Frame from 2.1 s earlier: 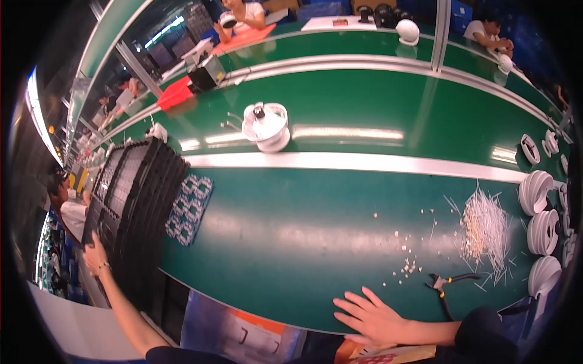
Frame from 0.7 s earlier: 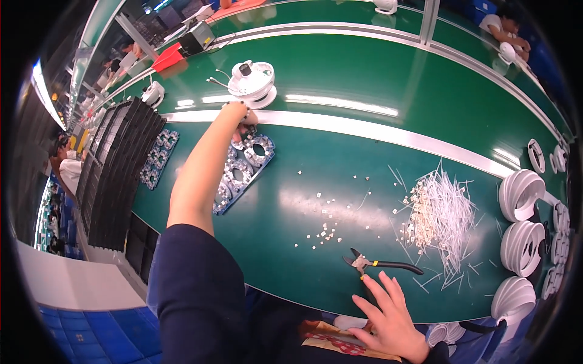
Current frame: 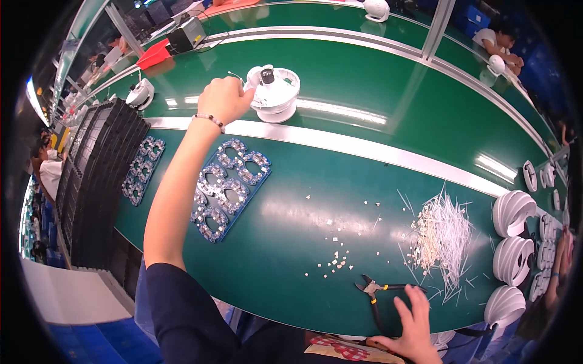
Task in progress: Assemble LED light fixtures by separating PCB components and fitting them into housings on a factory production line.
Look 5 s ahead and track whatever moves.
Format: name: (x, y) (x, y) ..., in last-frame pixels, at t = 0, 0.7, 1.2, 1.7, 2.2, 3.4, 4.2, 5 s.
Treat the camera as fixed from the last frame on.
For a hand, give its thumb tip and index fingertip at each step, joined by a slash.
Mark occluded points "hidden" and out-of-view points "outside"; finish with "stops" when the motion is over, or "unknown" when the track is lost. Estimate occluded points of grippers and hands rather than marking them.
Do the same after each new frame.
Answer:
black and yellow cutting pliers: (378, 292) (416, 279) (352, 113) (339, 107) (351, 113) (358, 297) (353, 299) (353, 299)
left hand: (250, 93)/(238, 101) (272, 99)/(276, 92) (294, 104)/(292, 101) (309, 93)/(307, 89) (330, 100)/(327, 101) (281, 156)/(287, 148) (250, 162)/(249, 161) (260, 177)/(256, 171)
right hand: (373, 340)/(398, 299) (435, 294)/(429, 272) (377, 135)/(371, 112) (362, 127)/(360, 104) (371, 133)/(371, 113) (368, 311)/(370, 282) (340, 333)/(336, 310) (340, 327)/(335, 307)

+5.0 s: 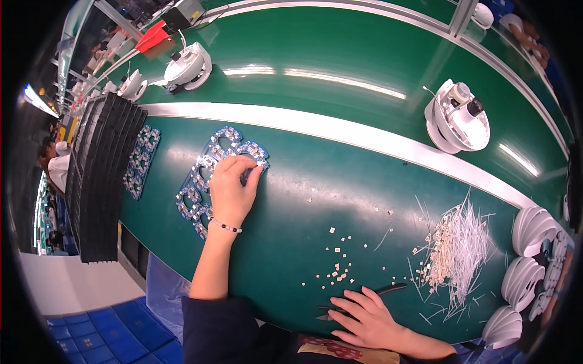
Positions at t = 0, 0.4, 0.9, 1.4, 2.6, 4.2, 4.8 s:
left hand: (258, 170)/(252, 163) (261, 162)/(257, 161) (292, 188)/(293, 187) (259, 169)/(255, 166) (243, 161)/(241, 161) (245, 154)/(240, 152) (272, 167)/(269, 153)

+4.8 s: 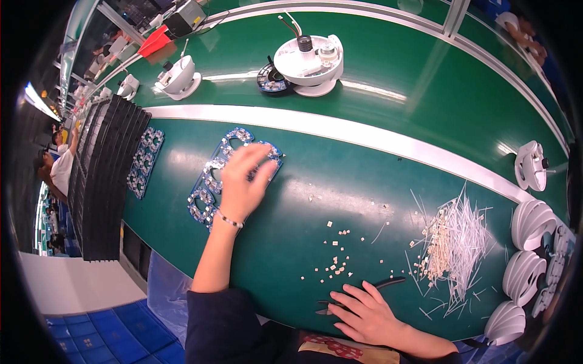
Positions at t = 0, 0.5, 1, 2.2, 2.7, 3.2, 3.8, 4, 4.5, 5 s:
black and yellow cutting pliers: (349, 305) (349, 305) (349, 305) (349, 305) (349, 305) (349, 305) (393, 304) (519, 135) (460, 76) (485, 84)
blue PCB panel: (231, 179) (234, 183) (232, 199) (233, 201) (238, 201) (238, 201) (250, 202) stops
left hand: (272, 165)/(268, 151) (254, 156)/(249, 153) (246, 169)/(242, 169) (248, 166)/(246, 164) (227, 168)/(223, 164) (220, 162)/(219, 163) (226, 157)/(224, 157) (249, 122)/(245, 119) (441, 84)/(439, 79) (467, 88)/(471, 85)

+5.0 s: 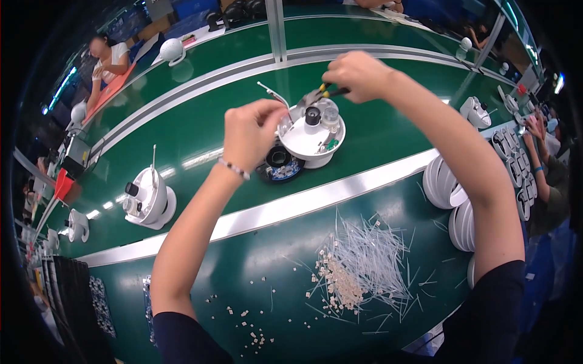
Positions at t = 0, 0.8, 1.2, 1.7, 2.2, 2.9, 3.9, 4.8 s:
black and yellow cutting pliers: (323, 91) (293, 71) (212, 103) (219, 136) (236, 128) (272, 124) hidden (303, 359)
black disc with circuit board: (280, 161) (255, 198) (242, 250) (242, 250) (242, 250) (242, 250) hidden (221, 228)
left hand: (288, 122)/(291, 116) (249, 191)/(250, 174) (200, 194)/(196, 184) (193, 156)/(189, 158) (212, 151)/(208, 146) (232, 138)/(228, 136) (278, 188)/(275, 154) (219, 204)/(215, 182)
right hand: (346, 89)/(336, 83) (320, 65)/(282, 51) (240, 97)/(216, 87) (247, 123)/(235, 119) (267, 121)/(257, 113) (308, 120)/(299, 114) outside/(290, 351) (497, 265)/(497, 278)

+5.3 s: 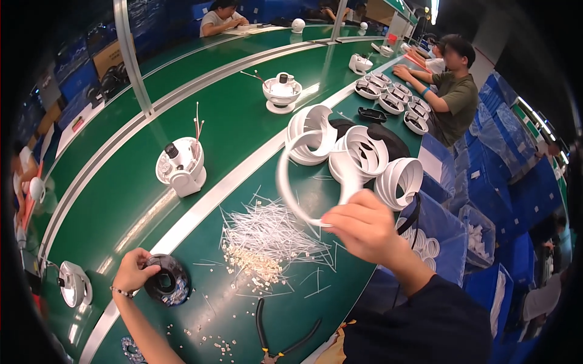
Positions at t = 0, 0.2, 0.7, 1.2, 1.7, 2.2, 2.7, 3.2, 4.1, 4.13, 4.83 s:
black disc with circuit board: (167, 279) (158, 267) (150, 238) (154, 228) (177, 230) (168, 259) (171, 257) (164, 213) (204, 147) stops
white plastic ring: (319, 178) (284, 204) (281, 205) (288, 188) (197, 223) (180, 256) (177, 254) (164, 213) (205, 146) stops
white plastic ring: (404, 183) (404, 183) (404, 183) (404, 183) (404, 183) (404, 183) (404, 183) (403, 181) (276, 190) (251, 214) (176, 288)
left hand: (155, 269)/(149, 260) (144, 256)/(137, 248) (132, 231)/(137, 222) (144, 225)/(144, 219) (139, 235)/(180, 205) (138, 230)/(174, 212) (143, 246)/(163, 221) (136, 216)/(149, 206) (125, 236)/(125, 220) (130, 243)/(136, 225) (139, 279)/(151, 269)
right hand: (330, 226)/(330, 218) (307, 228)/(304, 221) (298, 228)/(292, 200) (285, 219)/(280, 153) (207, 268)/(190, 174) (212, 287)/(154, 211) (207, 284)/(171, 207) (391, 170)/(406, 187) (319, 228)/(309, 223) (299, 252)/(287, 248) (316, 338)/(253, 339)

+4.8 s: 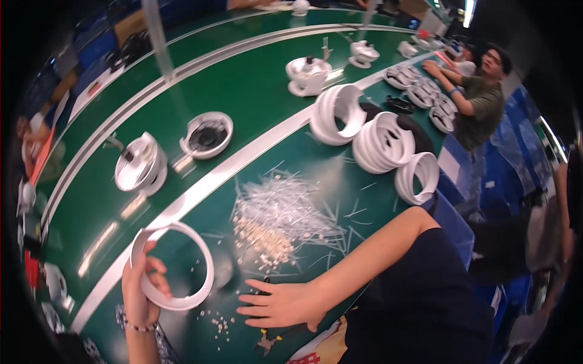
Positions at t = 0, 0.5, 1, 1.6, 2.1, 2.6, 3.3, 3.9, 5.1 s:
black and yellow cutting pliers: (271, 333) (271, 334) (250, 312) (182, 72) (175, 107) (186, 103) (281, 253) (291, 333) outside
white plastic ring: (172, 266) (127, 264) (112, 249) (182, 267) (182, 267) (182, 267) (174, 248) (141, 277) (264, 361)
left hand: (135, 254)/(148, 245) (92, 259)/(105, 243) (84, 244)/(97, 232) (146, 203)/(138, 200) (158, 140)/(156, 145) (161, 125)/(159, 130) (169, 248)/(152, 236) (118, 286)/(119, 280) (238, 329)/(236, 329)
right hand: (312, 327)/(248, 323) (313, 322)/(260, 320) (278, 289)/(251, 290) (202, 65)/(181, 55) (195, 92)/(178, 90) (208, 88)/(200, 84) (296, 247)/(267, 233) (307, 330)/(278, 320) outside/(297, 363)

